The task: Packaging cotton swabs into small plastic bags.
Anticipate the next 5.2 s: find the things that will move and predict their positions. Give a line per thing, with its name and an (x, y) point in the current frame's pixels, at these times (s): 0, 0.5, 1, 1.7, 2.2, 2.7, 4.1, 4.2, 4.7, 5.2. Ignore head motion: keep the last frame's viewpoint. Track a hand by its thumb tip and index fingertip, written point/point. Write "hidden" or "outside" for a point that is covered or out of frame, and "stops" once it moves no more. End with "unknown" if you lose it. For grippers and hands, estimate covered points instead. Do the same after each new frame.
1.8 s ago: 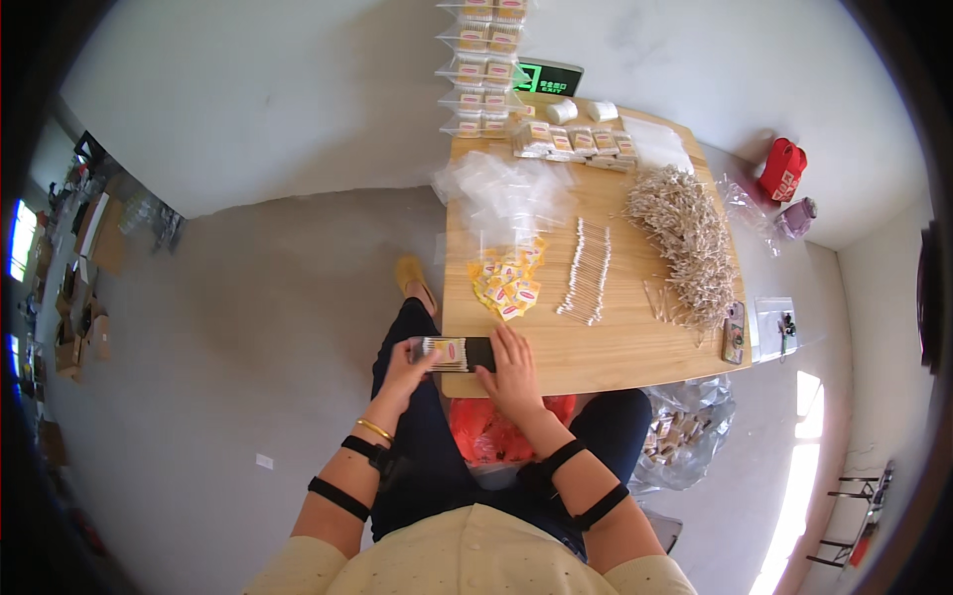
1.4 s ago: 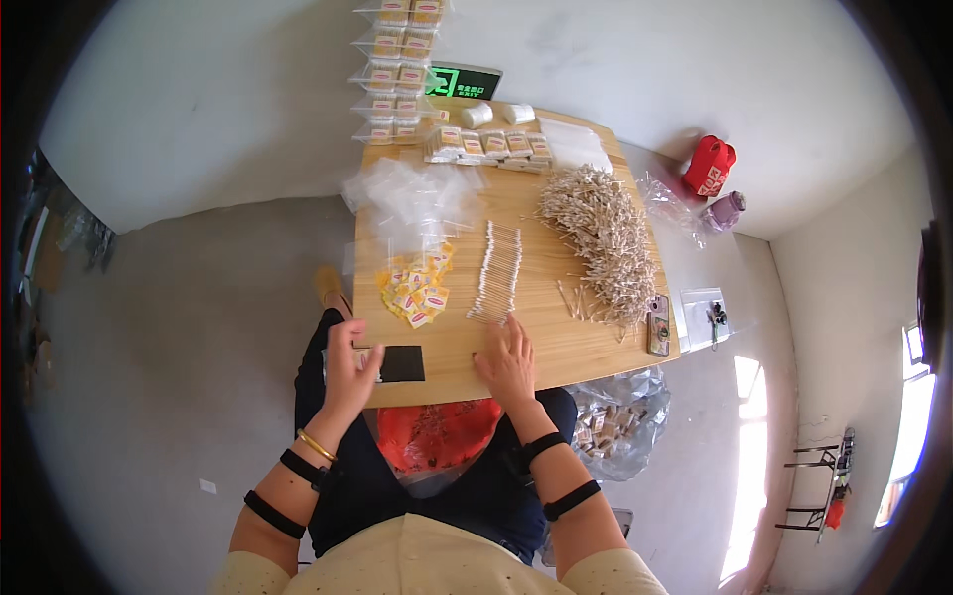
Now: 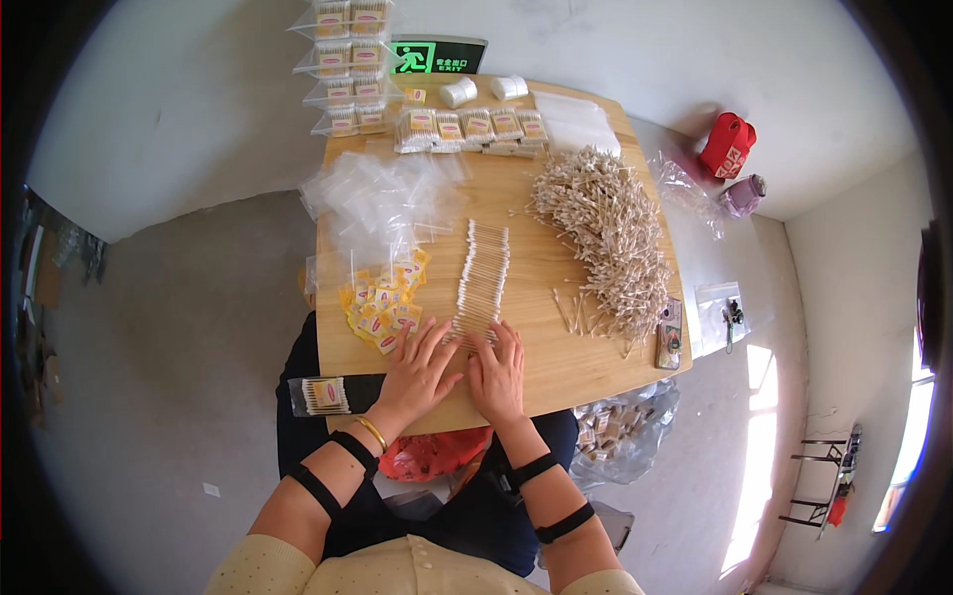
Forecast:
bunch of cotton swabs: (476, 321) (475, 323) (473, 323) (474, 328) (475, 360) (465, 365) (452, 365) (450, 364) (460, 366) (415, 377)
left hand: (459, 375)/(456, 340) (461, 373)/(452, 342) (460, 373)/(452, 343) (472, 366)/(463, 321) (466, 384)/(456, 337) (454, 387)/(435, 334) (455, 390)/(434, 334) unknown
right hand: (473, 359)/(472, 332) (476, 343)/(475, 321) (483, 326)/(479, 310) (484, 326)/(479, 315) (482, 370)/(493, 335) (454, 390)/(484, 347) (433, 381)/(466, 336) (434, 380)/(466, 336) (437, 379)/(465, 333) (402, 397)/(427, 346)

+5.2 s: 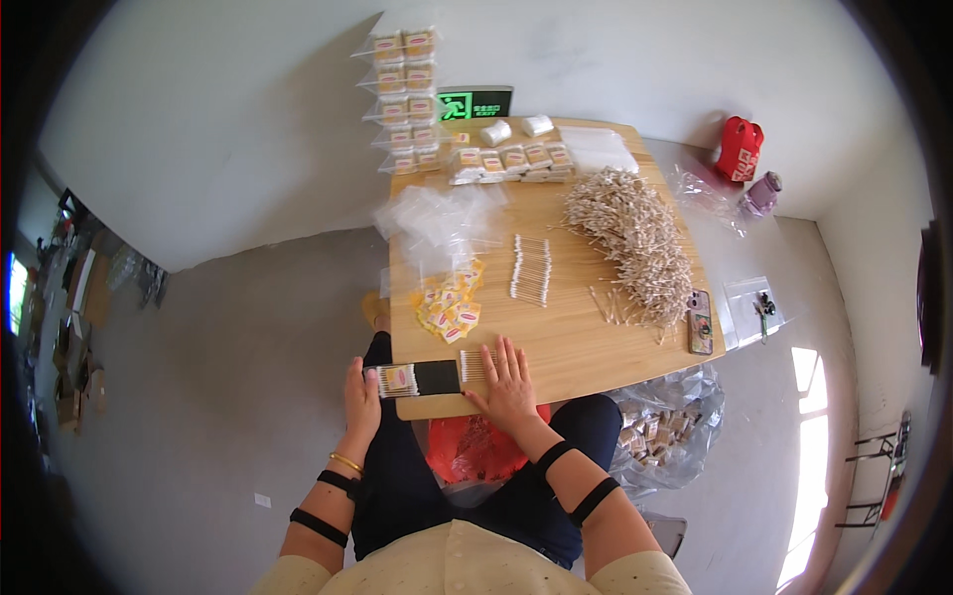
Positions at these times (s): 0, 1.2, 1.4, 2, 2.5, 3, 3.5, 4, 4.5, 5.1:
bunch of cotton swabs: (476, 364) (432, 379) (430, 382) hidden hidden hidden hidden hidden hidden hidden
single cotton swab: hidden hidden hidden hidden hidden hidden hidden hidden (525, 305) (511, 379)
left hand: (373, 372)/(362, 357) (368, 359)/(377, 383) (377, 360)/(380, 380) (364, 362)/(370, 373) (479, 332)/(473, 310) (527, 329)/(518, 295) (528, 334)/(518, 300) (532, 330)/(516, 299) (512, 311)/(502, 292) (498, 380)/(491, 377)
right hand: (464, 391)/(486, 344) (426, 403)/(445, 355) (422, 407)/(443, 358) (425, 395)/(440, 349) (519, 335)/(534, 301) (519, 338)/(529, 306) (528, 324)/(528, 295) (535, 316)/(531, 298) (535, 302)/(536, 299) (529, 384)/(528, 381)

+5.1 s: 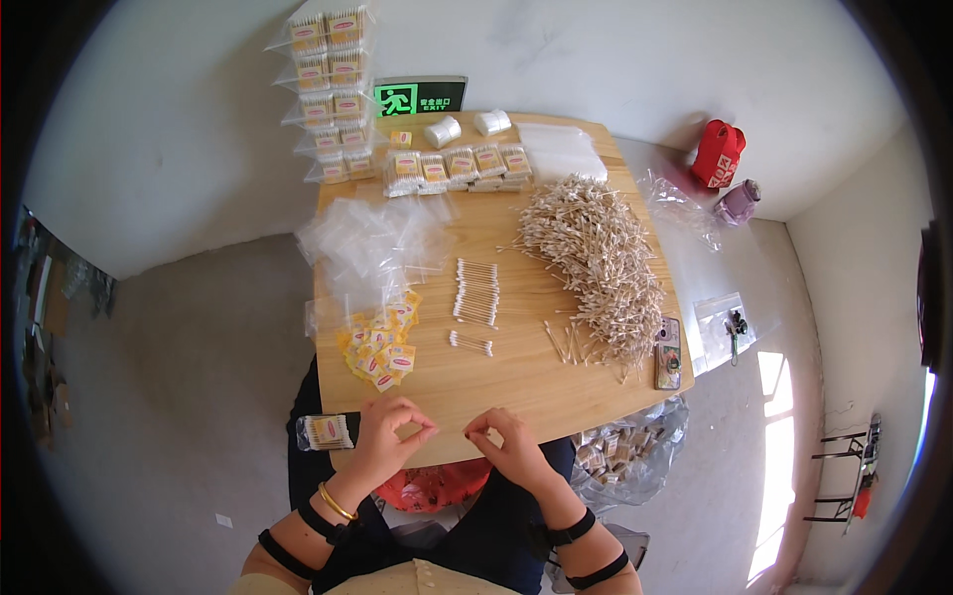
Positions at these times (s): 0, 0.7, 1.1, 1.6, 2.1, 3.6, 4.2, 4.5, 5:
left hand: (436, 433)/(428, 430) (447, 431)/(445, 419) (466, 400)/(470, 382) stops
right hand: (472, 435)/(471, 432) (491, 373)/(490, 367) (486, 334)/(483, 324) (475, 333)/(476, 329) (480, 351)/(472, 345) (489, 324)/(480, 319) (491, 319)/(479, 313) (491, 311)/(479, 306) (488, 310)/(482, 307)

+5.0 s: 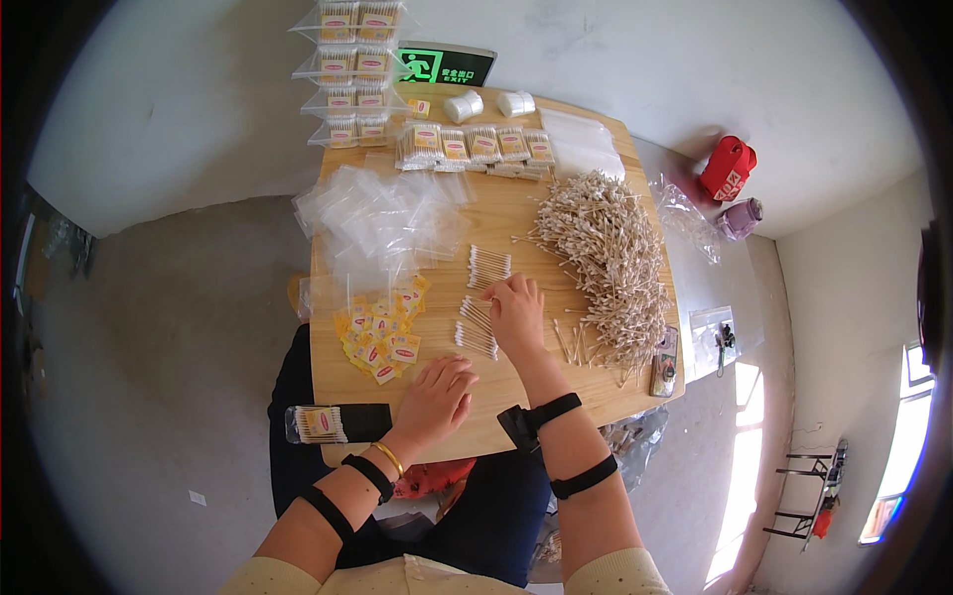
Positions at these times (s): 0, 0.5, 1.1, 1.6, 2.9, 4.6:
small labeled plastic bag of swabs: (316, 424) (316, 424) (316, 424) (316, 424) (328, 409) (315, 426)
bunch of cotton swabs: (475, 327) (475, 349) (463, 348) (467, 350) (362, 409) hidden
left hand: (466, 397)/(472, 379) (481, 379)/(466, 325) (475, 379)/(444, 320) unknown
right hand: (494, 301)/(488, 297) (489, 336)/(479, 329) (451, 374)/(488, 330) (448, 371)/(483, 327) (364, 428)/(375, 385) (474, 318)/(494, 281)

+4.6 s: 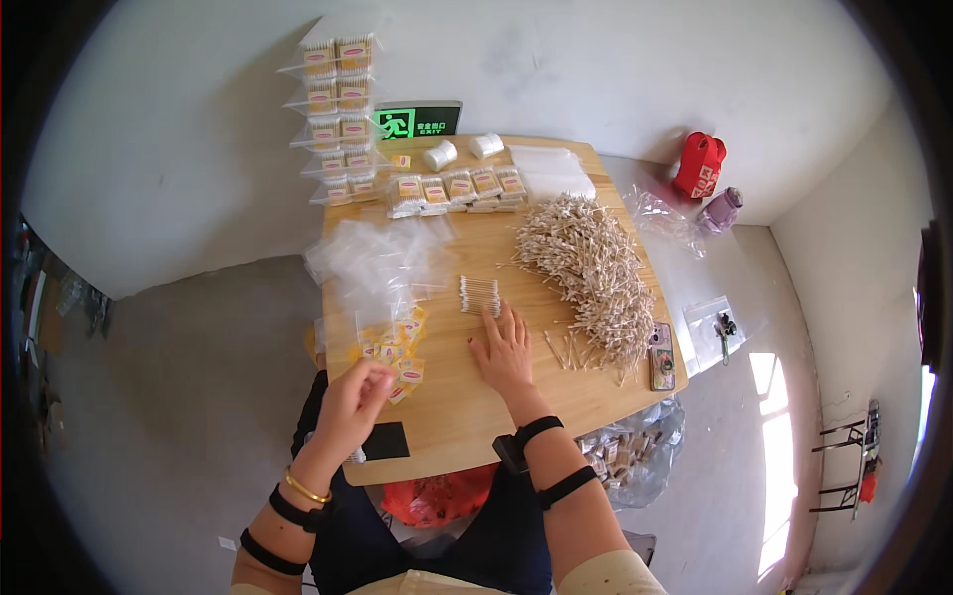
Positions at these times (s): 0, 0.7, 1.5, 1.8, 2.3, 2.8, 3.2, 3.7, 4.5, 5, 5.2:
single cotton swab: hidden hidden (474, 331) (463, 398) (437, 510) (442, 560) (451, 522) hidden hidden hidden hidden
single cotton swab: hidden hidden hidden hidden hidden hidden hidden hidden (474, 311) (473, 359) (474, 376)
left hand: (389, 379)/(386, 378) (485, 350)/(470, 313) (470, 343)/(461, 331) (465, 398)/(460, 398) (425, 505)/(422, 502) (430, 562)/(419, 562) (434, 538)/(423, 525) (452, 456)/(450, 437) (480, 405)/(482, 373) (469, 360)/(466, 353) (477, 375)/(474, 374)
right hand: (474, 342)/(486, 306) (490, 341)/(489, 320) (484, 341)/(486, 334) (472, 409)/(476, 401) (453, 513)/(463, 512) (453, 564)/(463, 560) (457, 517)/(467, 510) (497, 410)/(501, 406) (480, 312)/(483, 308) (482, 362)/(485, 359) (482, 386)/(481, 384)

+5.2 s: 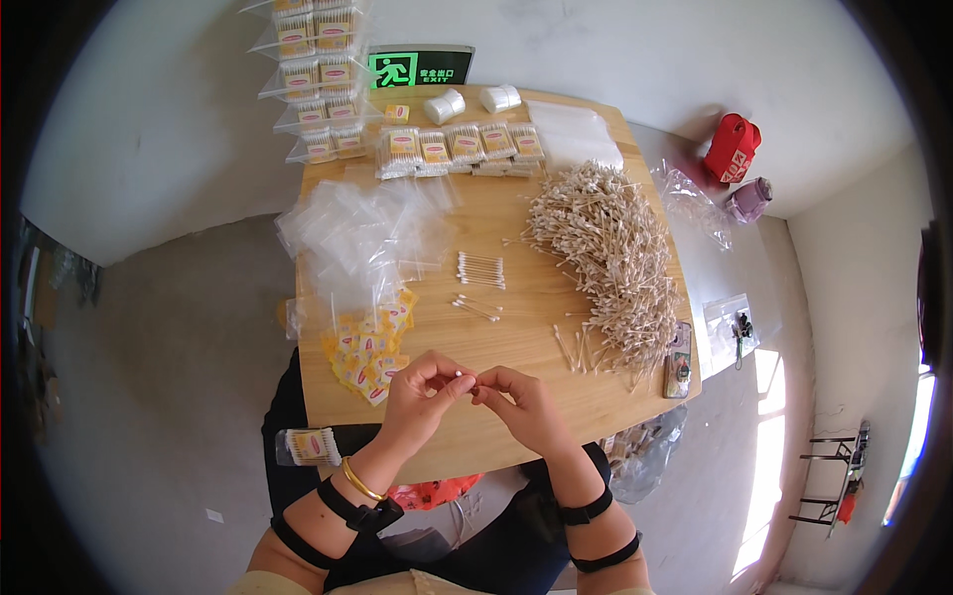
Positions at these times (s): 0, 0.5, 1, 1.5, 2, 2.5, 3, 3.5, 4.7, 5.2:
single cotton swab: (466, 379) (473, 400) (453, 477) hidden hidden hidden hidden hidden hidden hidden
single cotton swab: hidden hidden hidden hidden hidden (476, 279) (473, 285) (460, 341) (439, 501) hidden
left hand: (469, 379)/(466, 376) (468, 396)/(466, 393) (449, 478)/(449, 467) (460, 406)/(459, 405) (459, 408)/(458, 408) (459, 408)/(458, 408) (459, 409)/(457, 410) (453, 387)/(452, 381) (427, 506)/(426, 495) (480, 421)/(481, 389)
right hand: (475, 391)/(474, 388) (478, 410)/(485, 405) (464, 477)/(469, 474) (490, 386)/(495, 383) (492, 295)/(486, 285) (493, 287)/(489, 283) (487, 286)/(484, 283) (475, 346)/(478, 342) (452, 505)/(455, 498) (500, 358)/(501, 349)

